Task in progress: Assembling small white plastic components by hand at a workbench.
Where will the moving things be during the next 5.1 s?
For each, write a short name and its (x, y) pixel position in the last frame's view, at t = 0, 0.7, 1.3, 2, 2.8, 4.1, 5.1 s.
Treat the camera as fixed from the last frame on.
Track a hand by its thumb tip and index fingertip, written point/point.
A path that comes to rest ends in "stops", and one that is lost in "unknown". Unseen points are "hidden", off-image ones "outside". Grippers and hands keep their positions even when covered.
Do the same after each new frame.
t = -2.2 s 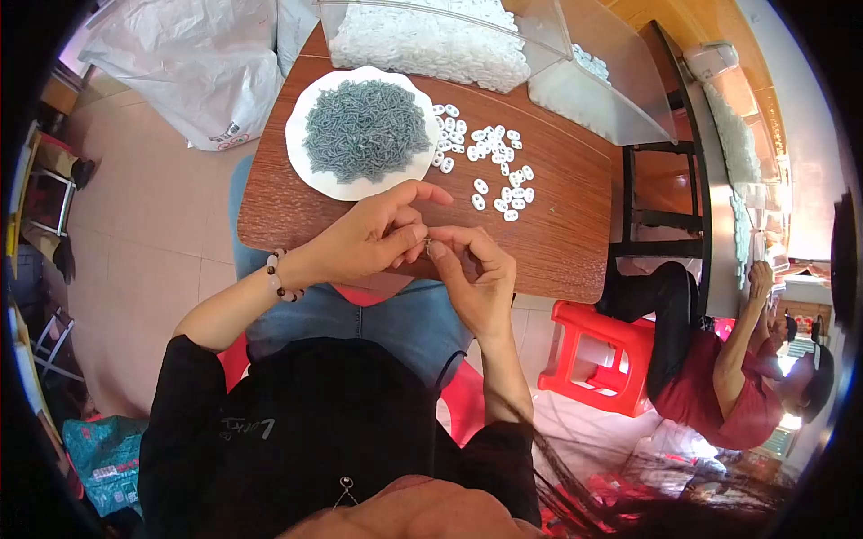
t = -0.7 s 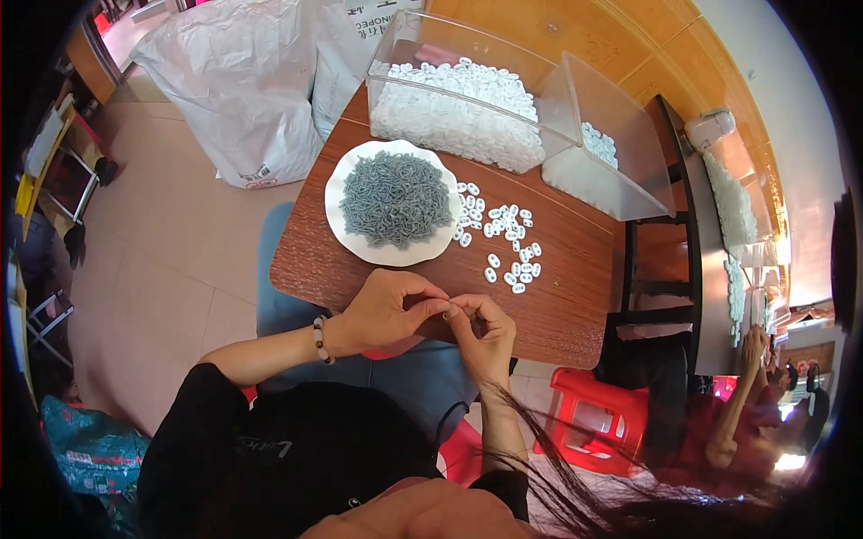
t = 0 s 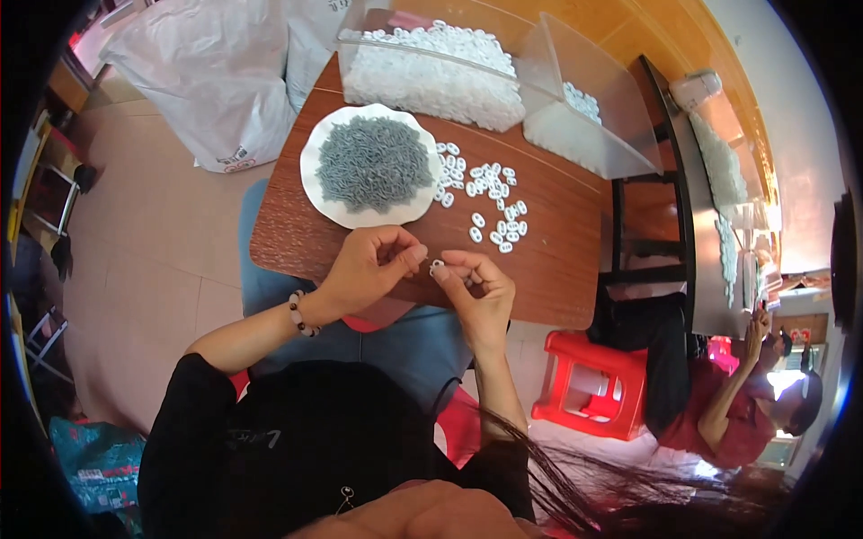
white oval plastic piece: (437, 267) (435, 269) (433, 270) (431, 269) (429, 270) (430, 265) (522, 262)
small gray plastic pin: (427, 261) (428, 267) hidden hidden hidden hidden (517, 257)
left hand: (422, 254)/(422, 257) (426, 259)/(424, 266) (425, 263)/(422, 267) (425, 263)/(421, 270) (424, 264)/(421, 269) (422, 258)/(426, 263) (460, 253)/(466, 229)
right hand: (440, 271)/(444, 256) (442, 272)/(443, 262) (440, 275)/(441, 264) (439, 275)/(440, 265) (437, 274)/(437, 265) (437, 269)/(436, 262) (523, 268)/(527, 259)

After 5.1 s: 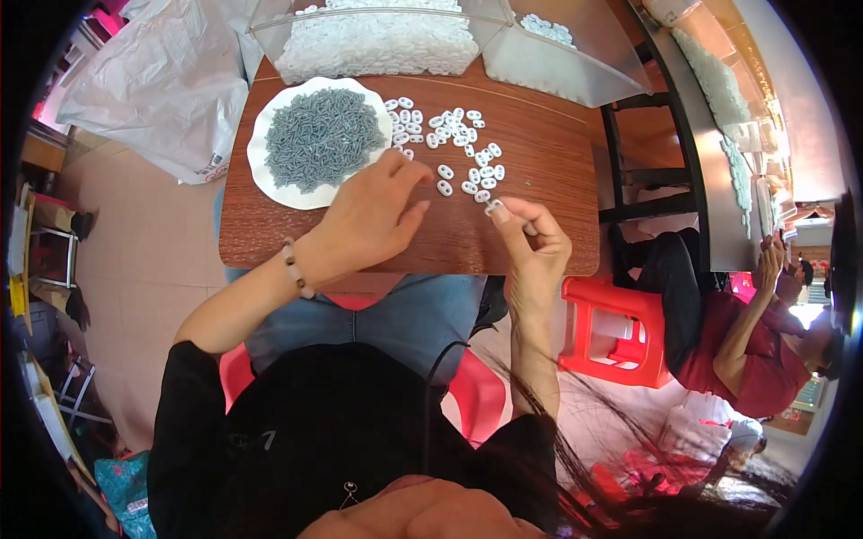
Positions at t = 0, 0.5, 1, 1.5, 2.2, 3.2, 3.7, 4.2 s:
white oval plastic piece: (494, 208) (498, 230) (460, 231) (428, 243) (440, 241) (413, 251) stops
white oval plastic piece: (444, 187) (431, 202) (417, 218) (395, 229) (422, 251) (391, 241) stops
small gray plastic pin: (487, 202) (492, 222) (452, 226) (420, 237) (436, 233) (404, 248) stops
left hand: (423, 210)/(423, 182) (445, 189)/(444, 180) (411, 204)/(422, 217) (387, 226)/(402, 228) (420, 247)/(424, 239) (379, 237)/(391, 242) (381, 239)/(392, 239) (384, 244)/(394, 240)
right hand: (495, 214)/(498, 204) (502, 235)/(507, 225) (468, 235)/(467, 220) (433, 248)/(435, 240) (452, 243)/(445, 238) (422, 252)/(423, 249) stops

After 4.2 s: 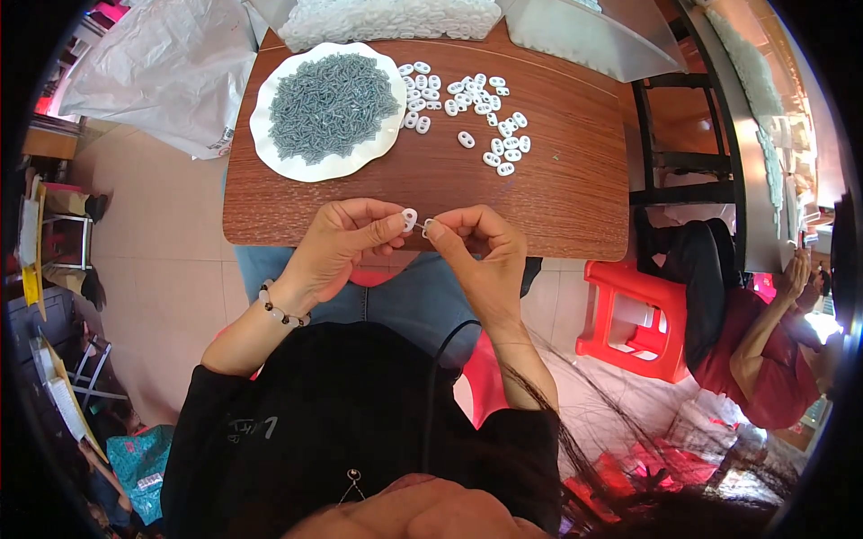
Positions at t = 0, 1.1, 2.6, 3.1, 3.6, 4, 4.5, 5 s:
white oval plastic piece: (427, 228) (429, 270) hidden (428, 246) (434, 225) (604, 12) hidden hidden
white oval plastic piece: (407, 220) (423, 261) (424, 280) (424, 241) (432, 220) (602, 9) hidden hidden
left hand: (396, 220)/(407, 215) (413, 264)/(423, 265) (413, 285)/(424, 287) (413, 245)/(425, 253) (423, 213)/(432, 234) (412, 189)/(406, 225) (418, 204)/(409, 231) (417, 206)/(411, 231)
right hand: (434, 228)/(438, 226) (424, 289)/(404, 230) (407, 301)/(402, 262) (428, 282)/(411, 218) (429, 239)/(418, 203) (592, 10)/(605, 6) (537, 100)/(536, 104) (495, 123)/(504, 118)

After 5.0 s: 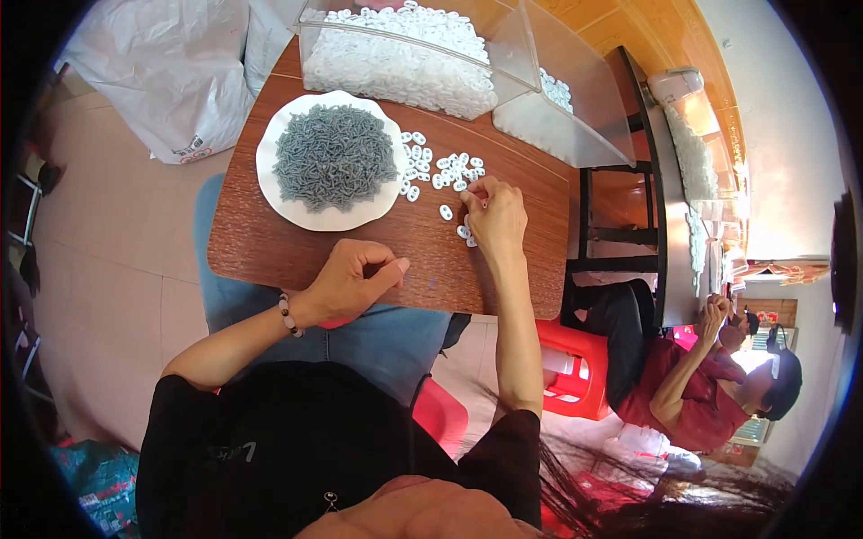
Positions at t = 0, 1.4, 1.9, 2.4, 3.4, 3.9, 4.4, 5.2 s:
white oval plastic piece: (467, 198) hidden (421, 258) (427, 268) (422, 269) (423, 267) (462, 262) (516, 269)
small gray plastic pin: hidden hidden hidden (406, 261) (401, 261) (398, 261) (436, 250) (455, 255)
left hand: (403, 267)/(392, 287) (325, 176)/(328, 164) (356, 185)/(356, 188) (398, 255)/(402, 256) (397, 260)/(398, 260) (388, 249)/(397, 258) (398, 249)/(400, 245) (442, 225)/(433, 226)
right hand: (467, 197)/(475, 194) (454, 253)/(457, 248) (422, 255)/(421, 246) (419, 268)/(418, 257) (413, 270)/(411, 262) (415, 268)/(413, 263) (448, 262)/(448, 253) (492, 260)/(493, 253)

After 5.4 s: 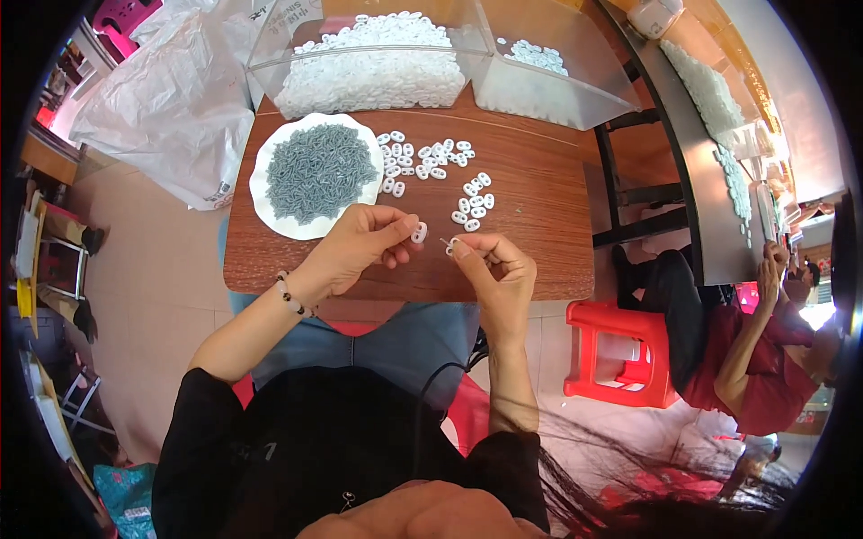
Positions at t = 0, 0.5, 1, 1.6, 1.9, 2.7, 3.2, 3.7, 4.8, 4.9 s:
white oval plastic piece: (452, 247) (430, 258) (428, 258) (428, 257) (427, 257) (425, 261) (409, 267) (410, 292) (402, 311) (402, 313)
small gray plastic pin: (444, 241) (421, 254) (421, 254) (420, 253) (420, 254) (418, 257) hidden hidden hidden hidden
white oval plastic piece: (419, 232) (409, 245) (409, 248) (408, 247) (408, 249) (407, 250) (403, 264) (402, 285) (395, 305) (395, 307)
left hand: (414, 219)/(419, 237) (405, 232)/(409, 251) (409, 237)/(411, 252) (406, 235)/(410, 252) (407, 237)/(411, 253) (406, 239)/(409, 253) (402, 250)/(407, 267) (401, 277)/(407, 295) (394, 302)/(391, 323) (392, 304)/(390, 325)
right hand: (460, 248)/(459, 241) (439, 259)/(439, 253) (436, 259)/(436, 254) (436, 259)/(435, 253) (437, 259)/(437, 254) (433, 263)/(433, 257) (415, 273)/(419, 258) (404, 310)/(393, 254) (394, 329)/(388, 281) (392, 334)/(386, 285)

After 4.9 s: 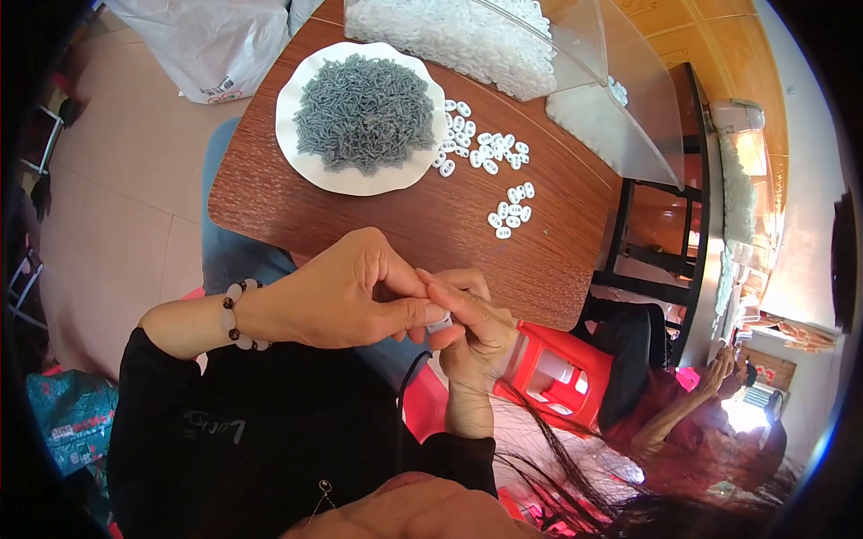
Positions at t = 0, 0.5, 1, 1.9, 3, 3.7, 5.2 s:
white oval plastic piece: (441, 325) (443, 290) (444, 261) hidden hidden hidden hidden
white oval plastic piece: (440, 319) (442, 312) (442, 257) hidden hidden hidden hidden
white oval plastic piece: hidden hidden hidden hidden (517, 149) (506, 173) (511, 158)
left hand: (435, 314)/(420, 332) (435, 315)/(430, 326) (443, 246)/(435, 274) (437, 239)/(406, 254) (443, 244)/(433, 251) (444, 246)/(432, 253) (358, 128)/(353, 126)
right hand: (425, 345)/(427, 285) (423, 319)/(421, 281) (486, 288)/(440, 221) (632, 131)/(623, 127) (527, 154)/(528, 149) (515, 182)/(515, 167) (505, 177)/(514, 174)

